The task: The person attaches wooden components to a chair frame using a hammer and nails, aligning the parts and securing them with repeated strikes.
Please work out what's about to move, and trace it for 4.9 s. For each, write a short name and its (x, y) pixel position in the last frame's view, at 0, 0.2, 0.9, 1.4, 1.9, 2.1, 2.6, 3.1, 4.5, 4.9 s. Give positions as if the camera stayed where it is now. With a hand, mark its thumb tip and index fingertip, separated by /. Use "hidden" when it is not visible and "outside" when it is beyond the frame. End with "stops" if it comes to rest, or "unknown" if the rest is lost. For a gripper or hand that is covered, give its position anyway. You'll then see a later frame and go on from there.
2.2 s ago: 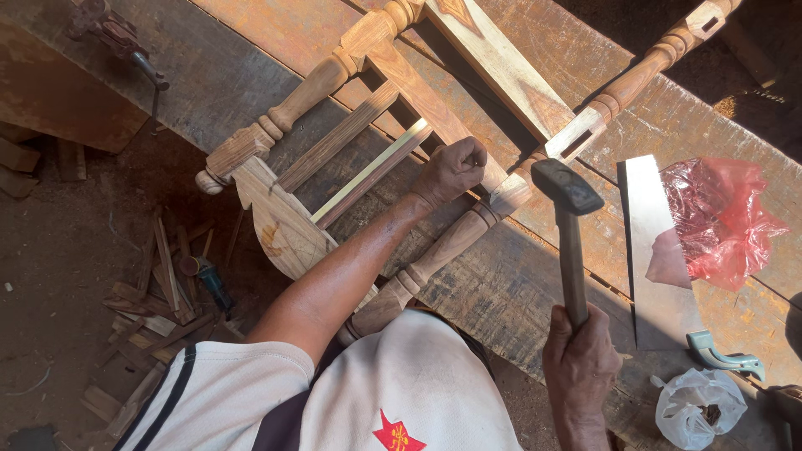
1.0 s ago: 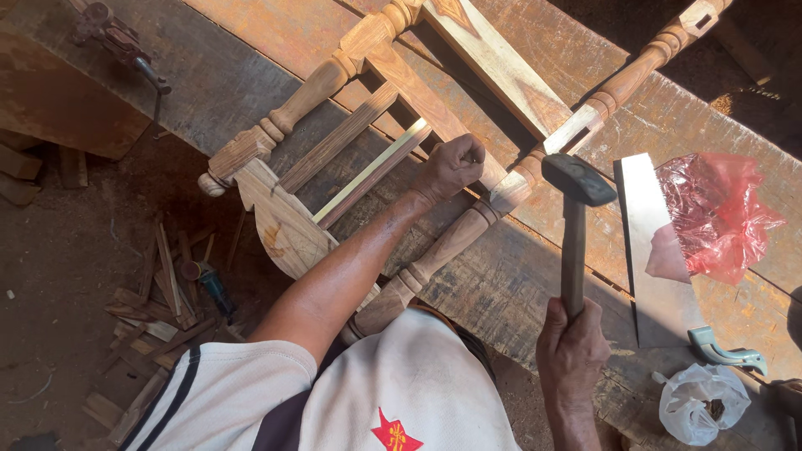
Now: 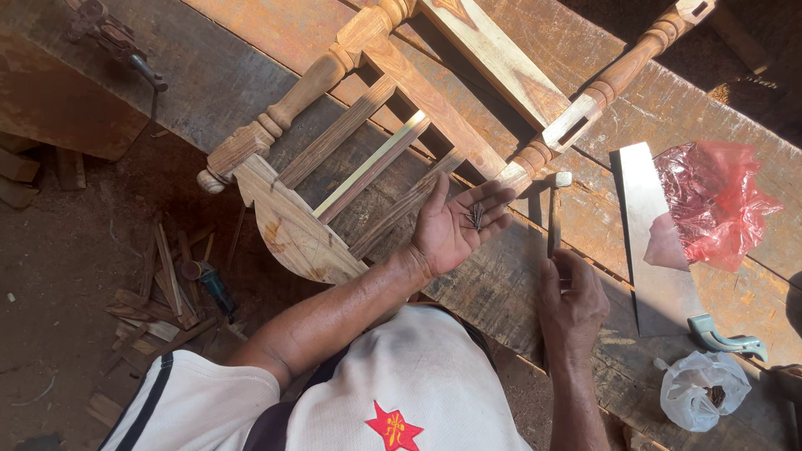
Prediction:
hammer with wooden handle: (554, 232) (544, 228) (544, 228) (544, 228) (543, 234) (557, 223) (544, 218) (538, 216) (558, 208) (563, 209)
handful of small nails: (476, 215) (485, 231) (485, 243) hidden hidden hidden hidden hidden hidden hidden
left hand: (437, 172)/(495, 187) (444, 185)/(506, 201) (483, 214)/(503, 217) (502, 252)/(500, 251) (504, 167)/(502, 165) (504, 168)/(501, 165) (504, 172)/(500, 166) (506, 175)/(500, 170) (486, 158)/(481, 150) (486, 157)/(481, 150)
right hand: (543, 264)/(556, 257) (501, 256)/(510, 250) (495, 255)/(505, 257) (503, 264)/(512, 266) (534, 289)/(546, 283) (546, 286)/(553, 275) (542, 280)/(555, 281) (544, 276)/(558, 291) stops

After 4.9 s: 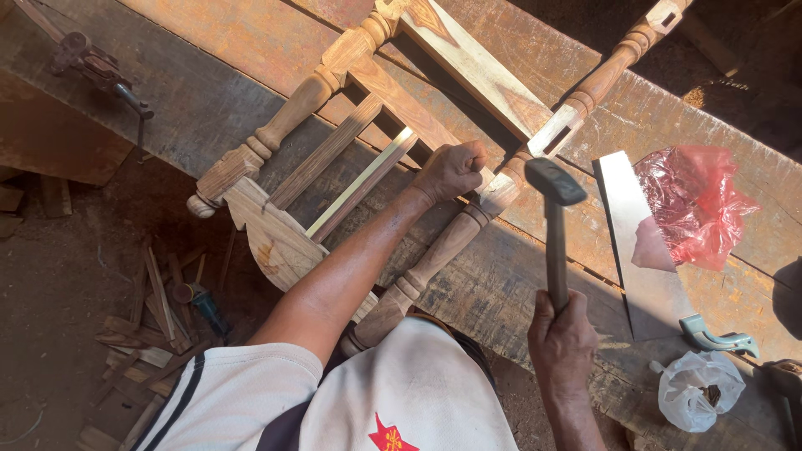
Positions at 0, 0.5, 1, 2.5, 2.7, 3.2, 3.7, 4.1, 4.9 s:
hammer with wooden handle: (555, 233) (525, 236) (533, 224) (541, 414) (563, 398) (477, 342) (284, 326) (253, 308) (311, 341)
wooden chair back frame: (407, 125) (407, 125) (407, 125) (386, 125) (398, 116) (422, 173) (427, 182) stops
handful of small nails: hidden hidden hidden hidden hidden hidden (231, 318) (246, 323) (295, 338)
left hand: (477, 175)/(471, 168) (478, 174)/(472, 167) (474, 172)/(470, 165) (252, 244)/(254, 256) (274, 240)/(267, 258) (321, 330)/(315, 344) (199, 261)/(257, 281) (219, 258)/(287, 297) (302, 277)/(337, 332)
right hand: (538, 289)/(550, 302) (529, 284)/(540, 301) (529, 286)/(541, 302) (534, 412)/(542, 419) (539, 420)/(547, 421) (451, 400)/(461, 407) (273, 348)/(284, 346) (247, 333)/(257, 333) (294, 348)/(301, 343)

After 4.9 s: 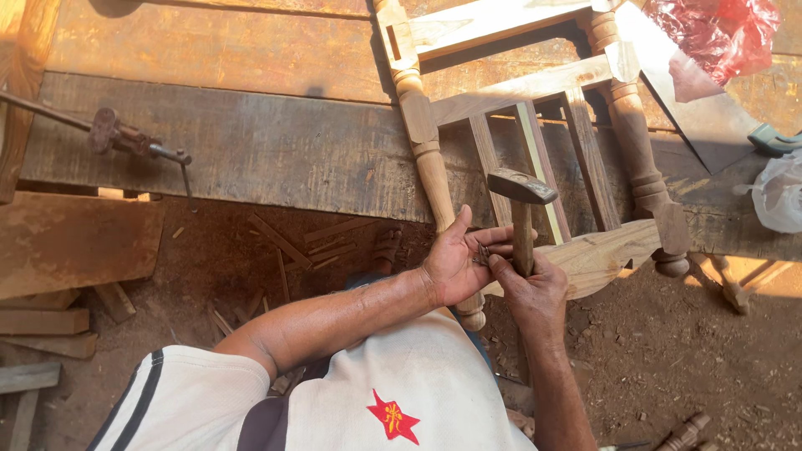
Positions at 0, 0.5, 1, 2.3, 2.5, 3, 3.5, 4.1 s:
hammer with wooden handle: (523, 232) (487, 217) (501, 202) (485, 182) (475, 177) (530, 179) (477, 164) (459, 160)
left hand: (463, 204)/(522, 230) (462, 187)/(512, 234) (459, 203)/(473, 208) (452, 199)/(454, 206) (446, 189)/(446, 194) (411, 99)/(412, 99) (406, 102)/(407, 100) (404, 104)/(406, 102)
right hand: (494, 257)/(494, 254) (465, 238)/(471, 238) (466, 217)/(467, 217) (455, 201)/(458, 201) (449, 201)/(453, 200) (492, 207)/(492, 219) (464, 216)/(474, 205) (460, 205)/(465, 220)

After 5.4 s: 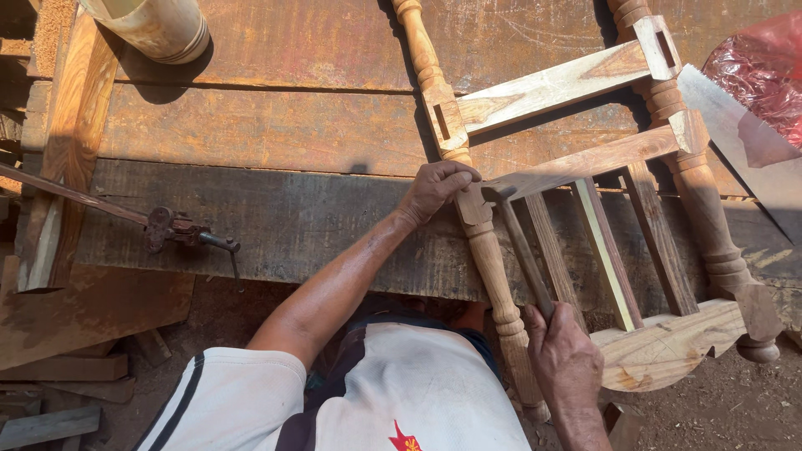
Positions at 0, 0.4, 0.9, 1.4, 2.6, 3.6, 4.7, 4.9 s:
hammer with wooden handle: (523, 251) (516, 253) (537, 242) (552, 237) (530, 249) (527, 229) (531, 226) (523, 235)
left hand: (468, 181)/(475, 180) (418, 191)/(427, 178) (397, 212)/(403, 212) (403, 217)/(410, 212) (466, 170)/(467, 170) (472, 179)/(474, 175) (478, 186)/(480, 181) (479, 187)/(481, 181)
right hand: (535, 310)/(549, 321) (533, 306)/(548, 323) (540, 303)/(554, 324) (549, 314)/(557, 325) (532, 312)/(545, 327) (534, 304)/(544, 300) (540, 304)/(557, 315) (538, 300)/(555, 318)

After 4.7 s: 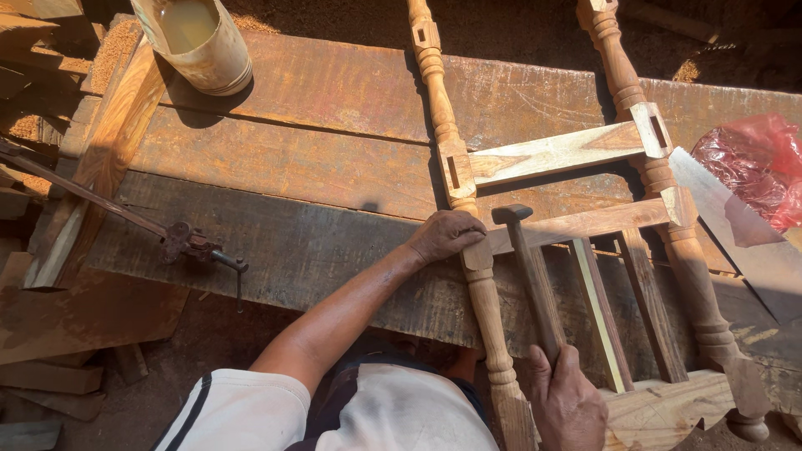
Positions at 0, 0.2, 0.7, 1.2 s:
hammer with wooden handle: (529, 278) (521, 286) (542, 278) (549, 290)
left hand: (481, 237)/(483, 233) (482, 238)/(484, 232) (401, 245)/(407, 241) (400, 262)/(407, 262)

